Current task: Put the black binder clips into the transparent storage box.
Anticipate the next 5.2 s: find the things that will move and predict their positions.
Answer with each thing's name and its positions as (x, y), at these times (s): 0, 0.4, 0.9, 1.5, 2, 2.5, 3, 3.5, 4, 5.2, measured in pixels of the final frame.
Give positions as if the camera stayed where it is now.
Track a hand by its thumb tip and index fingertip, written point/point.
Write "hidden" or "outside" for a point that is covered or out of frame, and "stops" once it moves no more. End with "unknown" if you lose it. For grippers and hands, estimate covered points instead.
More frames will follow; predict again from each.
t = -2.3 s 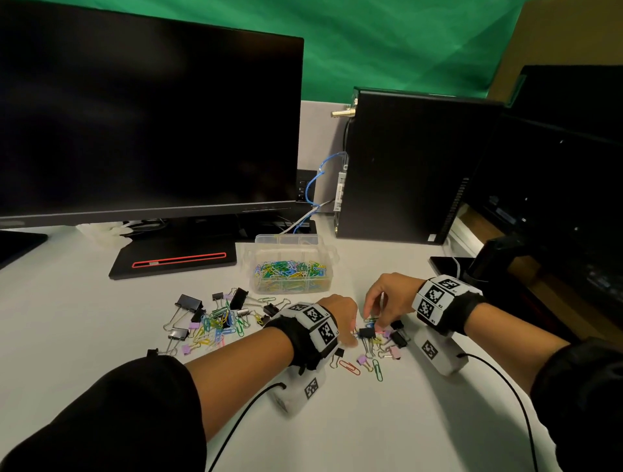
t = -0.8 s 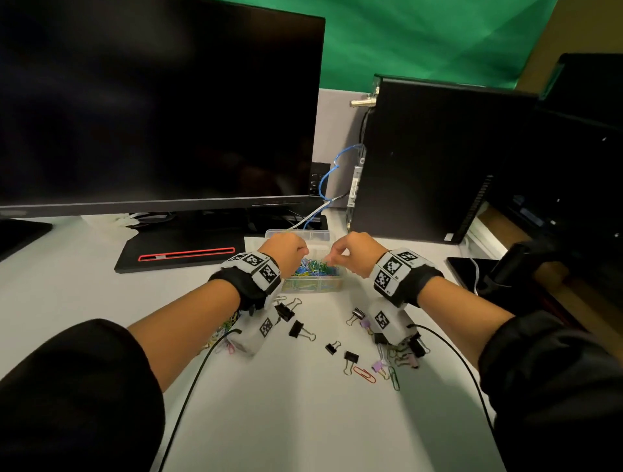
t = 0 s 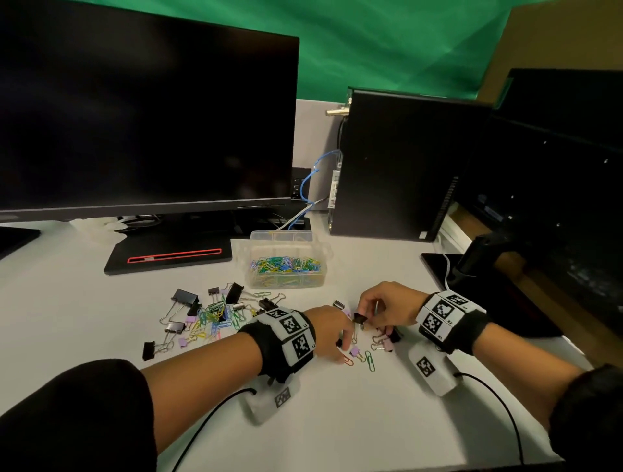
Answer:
red paper clip: (347, 360) (347, 359) (329, 329) hidden hidden hidden hidden hidden hidden hidden
left hand: (347, 355)/(346, 344) (346, 353)/(342, 348) (331, 329)/(332, 328) (272, 258)/(280, 254) (214, 282)/(229, 286) (215, 349)/(223, 312) (206, 327)/(223, 322) (198, 298)/(215, 287) (246, 269)/(255, 258) (220, 328)/(229, 315)
right hand: (365, 326)/(361, 321) (374, 319)/(370, 315) (375, 364)/(369, 356) (318, 297)/(319, 297) (285, 258)/(284, 262) (249, 325)/(246, 315) (248, 313)/(242, 318) (244, 336)/(239, 334) (265, 339)/(265, 344) (270, 277)/(267, 282)

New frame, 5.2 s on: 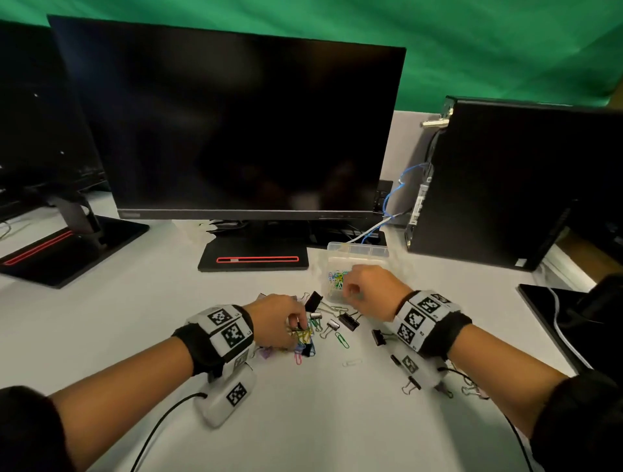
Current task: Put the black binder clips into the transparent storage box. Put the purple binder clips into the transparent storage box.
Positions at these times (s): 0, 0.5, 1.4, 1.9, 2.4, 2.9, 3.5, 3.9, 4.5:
green paper clip: (342, 340) (344, 349) (352, 362) (363, 372) (372, 366) hidden hidden hidden hidden
left hand: (300, 340)/(308, 326) (303, 344)/(300, 335) (311, 327)/(309, 326) (346, 280)/(343, 279) (352, 269)/(361, 259) (320, 329)/(321, 324) (302, 339)/(298, 329) (266, 314)/(259, 308) (277, 345)/(290, 324)
right hand: (351, 293)/(347, 298) (340, 358)/(334, 342) (358, 361)/(352, 358) (373, 365)/(368, 371) (380, 365)/(371, 364) (387, 258)/(382, 262) (332, 324)/(325, 320) (310, 347)/(303, 332) (309, 368)/(310, 341)

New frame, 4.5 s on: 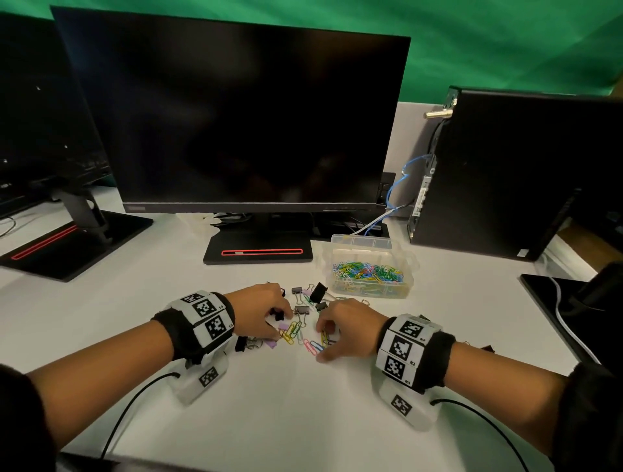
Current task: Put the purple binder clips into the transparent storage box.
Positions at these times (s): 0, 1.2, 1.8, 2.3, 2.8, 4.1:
blue paper clip: (317, 346) (325, 362) (361, 349) (372, 331) hidden hidden
left hand: (284, 335)/(297, 314) (314, 362)/(316, 334) (324, 351)/(326, 346) (327, 352)/(327, 342) (332, 342)/(336, 338) (319, 294)/(328, 298)
right hand: (316, 356)/(317, 330) (331, 364)/(328, 353) (370, 344)/(368, 343) (383, 331)/(380, 328) (383, 264)/(378, 263) (357, 348)/(351, 337)

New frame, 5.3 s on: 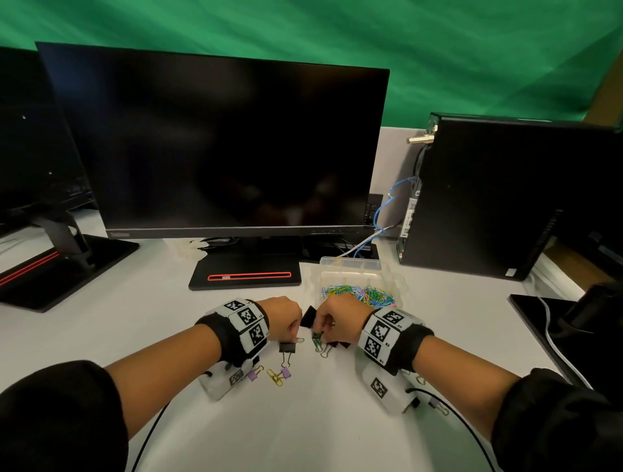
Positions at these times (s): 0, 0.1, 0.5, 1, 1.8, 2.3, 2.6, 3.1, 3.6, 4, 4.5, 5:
yellow paper clip: (274, 377) (274, 377) (274, 377) (274, 377) (274, 377) (274, 377) (274, 377) (274, 377) (274, 377) (275, 390) hidden hidden
left hand: (293, 333)/(291, 335) (294, 335)/(291, 336) (294, 335)/(296, 335) (308, 343)/(323, 337) (297, 351)/(302, 344) (299, 342)/(323, 337) (299, 343)/(311, 342) (284, 350)/(293, 340) (266, 384)/(274, 371) (275, 384)/(270, 379) (291, 367)/(277, 366) (352, 285)/(343, 281)
right hand: (324, 333)/(316, 330) (330, 315)/(321, 316) (338, 321)/(332, 316) (334, 331)/(325, 327) (365, 294)/(361, 298) (366, 294)/(357, 291) (381, 288)/(374, 281) (306, 359)/(302, 348) (315, 356)/(313, 358) (368, 292)/(368, 295) (389, 310)/(385, 311) (453, 396)/(438, 351)

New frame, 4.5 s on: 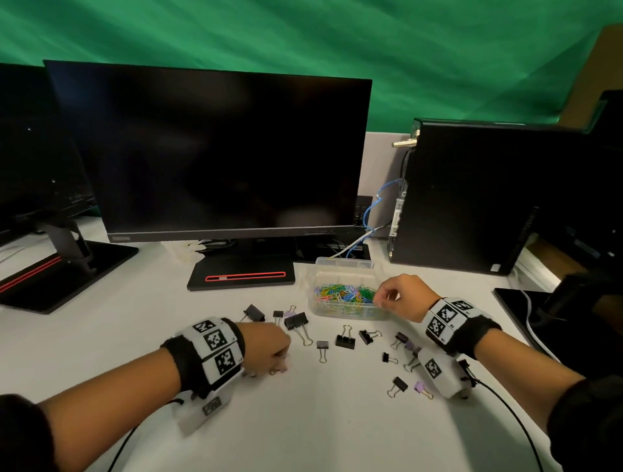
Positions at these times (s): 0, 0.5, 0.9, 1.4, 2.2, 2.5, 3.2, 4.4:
large black binder clip: (253, 313) (253, 313) (253, 313) (253, 313) hidden hidden (248, 294) (219, 352)
large black binder clip: (296, 321) (296, 321) (296, 321) (296, 321) (296, 321) (296, 321) (296, 321) (357, 302)
medium black binder clip: hidden (418, 355) (418, 355) (388, 364) (373, 374) stops
left hand: (285, 359)/(272, 359) (343, 281)/(334, 278) (341, 283)/(348, 285) (381, 378)/(400, 361) (317, 322)/(327, 325) (271, 323)/(277, 301) (247, 298)/(255, 289) (225, 359)/(224, 355)
right hand: (378, 304)/(374, 305) (437, 382)/(424, 342) (435, 393)/(416, 353) (420, 391)/(421, 362) (400, 365)/(403, 360) (395, 354)/(397, 352) (326, 306)/(325, 302) (349, 303)/(352, 310)

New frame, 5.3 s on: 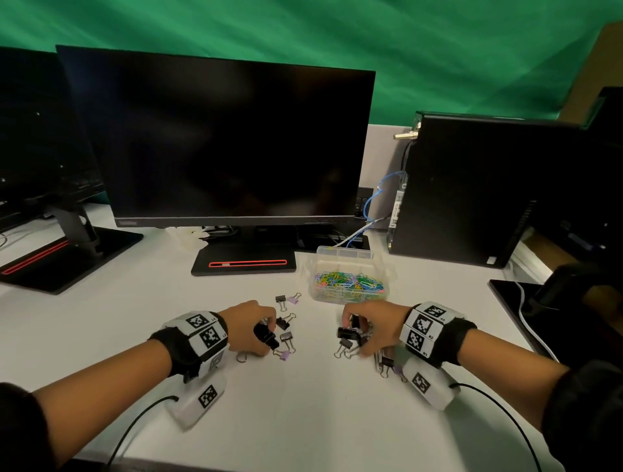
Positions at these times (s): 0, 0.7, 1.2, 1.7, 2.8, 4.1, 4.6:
large black binder clip: (264, 334) (271, 300) (325, 243) (341, 251) (343, 260) stops
large black binder clip: (350, 332) (369, 325) (383, 311) (387, 239) (372, 264) stops
bunch of black binder clips: hidden hidden hidden hidden (276, 324) (316, 332) (334, 335)
bunch of black binder clips: hidden hidden hidden hidden (423, 356) (376, 339) (360, 332)
left hand: (269, 350)/(271, 331) (274, 307)/(277, 305) (322, 245)/(329, 247) (338, 255)/(350, 246) (288, 291)/(288, 281) (322, 372)/(322, 317) (341, 355)/(332, 333)
right hand: (361, 359)/(347, 331) (369, 346)/(364, 342) (378, 330)/(372, 330) (377, 253)/(376, 251) (397, 282)/(394, 284) (372, 375)/(360, 312) (350, 358)/(351, 336)

